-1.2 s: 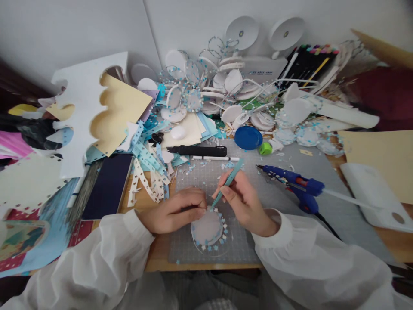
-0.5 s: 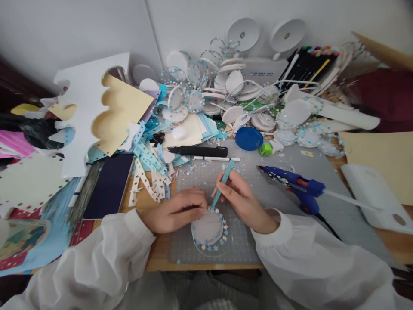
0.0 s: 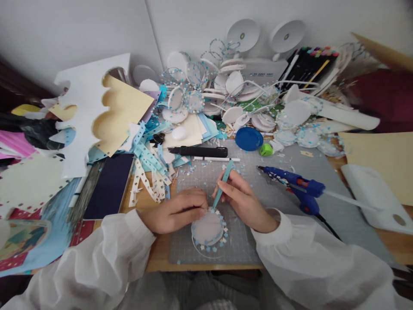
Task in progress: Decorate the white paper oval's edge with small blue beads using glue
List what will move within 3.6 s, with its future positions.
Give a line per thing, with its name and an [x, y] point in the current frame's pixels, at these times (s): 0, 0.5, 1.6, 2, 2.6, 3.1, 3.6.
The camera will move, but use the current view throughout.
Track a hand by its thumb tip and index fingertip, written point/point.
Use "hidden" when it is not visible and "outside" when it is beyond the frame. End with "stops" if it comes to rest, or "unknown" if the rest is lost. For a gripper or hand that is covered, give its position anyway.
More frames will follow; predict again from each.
teal tweezers: [223, 183] [221, 185] [220, 185] [248, 161] [239, 169] [234, 170] [232, 169]
white paper oval with blue bead trim: [208, 229] [208, 229] [207, 230] [210, 226] [216, 220] stops
left hand: [207, 211]/[197, 221] [209, 211]/[198, 221] [208, 212]/[197, 221] [209, 213]/[198, 222] [212, 214]/[207, 218] stops
right hand: [219, 181]/[218, 186] [215, 183]/[217, 188] [214, 184]/[215, 187] [241, 161]/[240, 161] [225, 167]/[229, 168] [222, 168]/[224, 170] [220, 167]/[222, 169]

